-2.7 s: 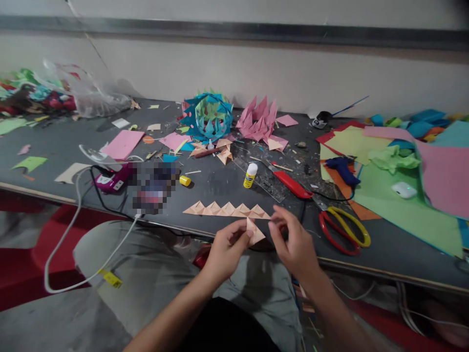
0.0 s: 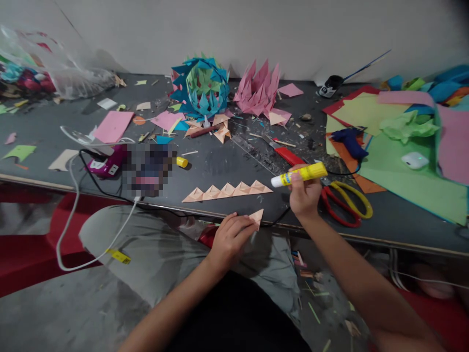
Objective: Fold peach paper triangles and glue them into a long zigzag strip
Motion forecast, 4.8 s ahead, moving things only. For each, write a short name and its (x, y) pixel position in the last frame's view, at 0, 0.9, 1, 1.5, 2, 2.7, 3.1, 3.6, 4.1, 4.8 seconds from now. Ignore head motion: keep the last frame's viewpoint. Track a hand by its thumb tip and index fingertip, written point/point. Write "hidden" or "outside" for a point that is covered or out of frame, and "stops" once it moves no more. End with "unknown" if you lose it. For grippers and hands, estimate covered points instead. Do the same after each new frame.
yellow glue stick: (299, 175) (259, 169) (256, 169) (293, 149) (272, 171) stops
folded peach paper triangle: (256, 217) (248, 182) (247, 181) (250, 179) (241, 176) (265, 214) (285, 197) (279, 188) (273, 190) (270, 190)
left hand: (250, 232)/(261, 227) (247, 186)/(248, 186) (246, 186)/(248, 186) (242, 186)/(246, 186) (233, 181)/(229, 176) (276, 225)/(270, 228) (261, 190)/(260, 191) (255, 191)/(256, 195) (256, 190)/(259, 192) (260, 198)/(260, 197)
right hand: (294, 173)/(289, 174) (247, 177)/(254, 176) (246, 177)/(254, 174) (288, 166)/(280, 145) (265, 189)/(256, 174) (272, 232)/(268, 219) (293, 198)/(291, 194) (284, 190)/(281, 181) (278, 192)/(272, 183) (275, 190)/(266, 191)

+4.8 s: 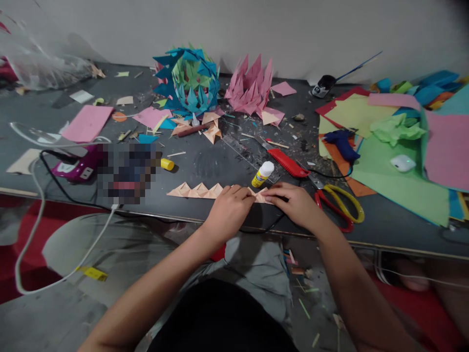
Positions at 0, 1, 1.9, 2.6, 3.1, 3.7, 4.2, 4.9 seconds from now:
yellow glue stick: (262, 175) (262, 175) (262, 175) (262, 175) (262, 175) (287, 176) (296, 175) (272, 188)
peach zigzag paper strip: (216, 192) (219, 192) (221, 193) (222, 192) (223, 194) (214, 192) (211, 196) (196, 199)
left hand: (252, 204)/(252, 203) (257, 215)/(259, 200) (269, 232)/(260, 204) (269, 230)/(261, 204) (259, 222)/(259, 205) (248, 201)/(247, 199) (243, 200)/(241, 198) (242, 221)/(243, 210)
right hand: (268, 196)/(259, 196) (269, 198)/(260, 196) (273, 203)/(257, 200) (267, 213)/(258, 206) (276, 194)/(271, 192) (275, 182)/(276, 174) (283, 181)/(282, 170) (271, 191)/(269, 180)

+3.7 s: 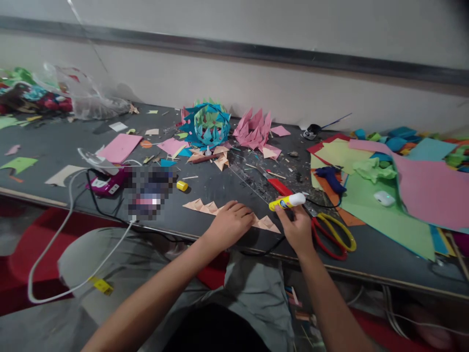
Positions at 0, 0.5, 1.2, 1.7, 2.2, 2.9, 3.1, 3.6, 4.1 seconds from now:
yellow glue stick: (287, 202) (295, 202) (274, 212) (254, 215) (256, 217) (283, 208) (288, 207) stops
peach zigzag paper strip: (224, 212) (221, 215) (208, 217) (206, 218) (207, 219) (207, 219) (204, 219) (203, 219) (205, 223)
left hand: (253, 222)/(252, 221) (250, 220)/(247, 219) (248, 241)/(248, 230) (242, 236)/(244, 233) (243, 236)/(243, 234) (247, 240)/(245, 230) (245, 228)/(245, 226) (245, 224)/(245, 221) (246, 241)/(246, 237)
right hand: (277, 207)/(278, 200) (284, 206)/(283, 197) (274, 213)/(272, 204) (253, 221)/(249, 210) (253, 221)/(251, 209) (281, 211)/(287, 198) (286, 210)/(291, 197) stops

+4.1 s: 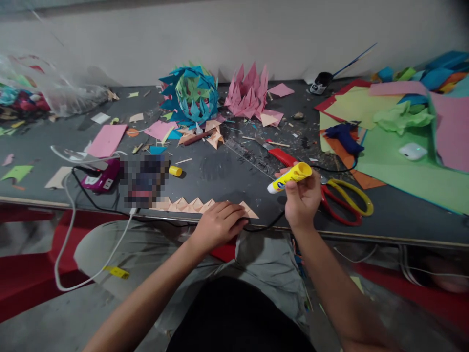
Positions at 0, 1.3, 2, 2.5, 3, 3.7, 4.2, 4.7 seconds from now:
yellow glue stick: (289, 178) (252, 188) (272, 169) (261, 168) (251, 166) stops
peach zigzag paper strip: (203, 207) (195, 199) (201, 205) (198, 207) (198, 210) (206, 206) stops
folded peach paper triangle: hidden hidden hidden hidden hidden (212, 136) (214, 151) (253, 235)
left hand: (246, 220)/(246, 215) (243, 196)/(245, 195) (242, 207)/(244, 206) (235, 216)/(240, 209) (191, 161)/(192, 158) (214, 143)/(210, 146) (206, 157)/(205, 157) (247, 252)/(250, 251)
right hand: (288, 181)/(294, 167) (247, 198)/(250, 180) (274, 171)/(265, 163) (237, 177)/(238, 192) (239, 211)/(229, 215) (270, 207)/(263, 205) (278, 206)/(273, 198) (261, 239)/(256, 234)

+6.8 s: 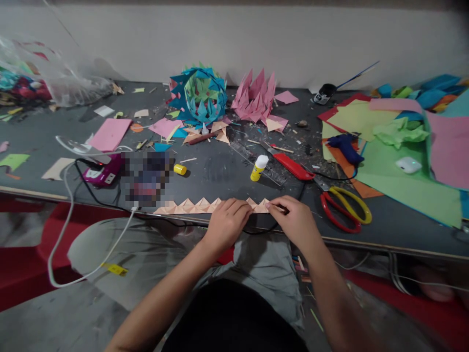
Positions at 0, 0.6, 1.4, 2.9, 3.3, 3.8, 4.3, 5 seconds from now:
left hand: (250, 211)/(251, 211) (250, 210)/(251, 211) (252, 216)/(253, 213) (269, 242)/(257, 210) (252, 259)/(262, 245) (237, 252)/(255, 241) (247, 239)/(260, 229) (253, 235)/(258, 218)
right hand: (269, 204)/(267, 209) (263, 206)/(262, 210) (259, 207)/(258, 210) (264, 229)/(259, 210) (264, 233)/(259, 208) (277, 234)/(273, 218) (285, 224)/(278, 218) (267, 221)/(262, 212)

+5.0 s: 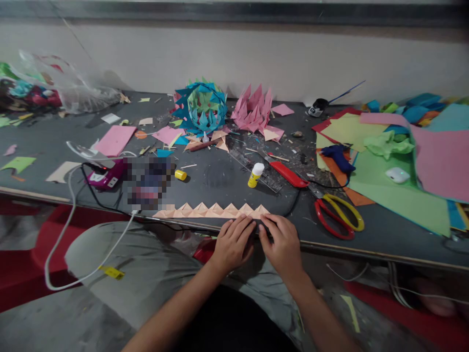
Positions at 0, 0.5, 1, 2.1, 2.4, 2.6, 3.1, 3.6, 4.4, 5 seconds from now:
yellow glue stick: (256, 176) (256, 176) (256, 176) (248, 175) (291, 175) (308, 196) (311, 202) (312, 203) (303, 217) (267, 211)
peach zigzag paper strip: (215, 211) (213, 211) (215, 213) (213, 212) (213, 211) (210, 212) (212, 211) (208, 216) (210, 226) (209, 232)
left hand: (251, 241)/(255, 224) (250, 240)/(255, 224) (251, 239)/(255, 227) (263, 230)/(270, 219) (248, 225)/(255, 222) (242, 212)/(245, 210) (244, 216)/(247, 216) (249, 212)/(246, 213) (255, 226)/(252, 230) (251, 231)/(254, 229)
right hand: (263, 227)/(259, 217) (263, 224)/(258, 217) (295, 214)/(291, 206) (262, 183)/(241, 179) (281, 181)/(281, 173) (290, 198)/(299, 191) (295, 201)/(302, 195) (295, 204)/(300, 194) (292, 217)/(283, 212) (257, 214)/(259, 216)

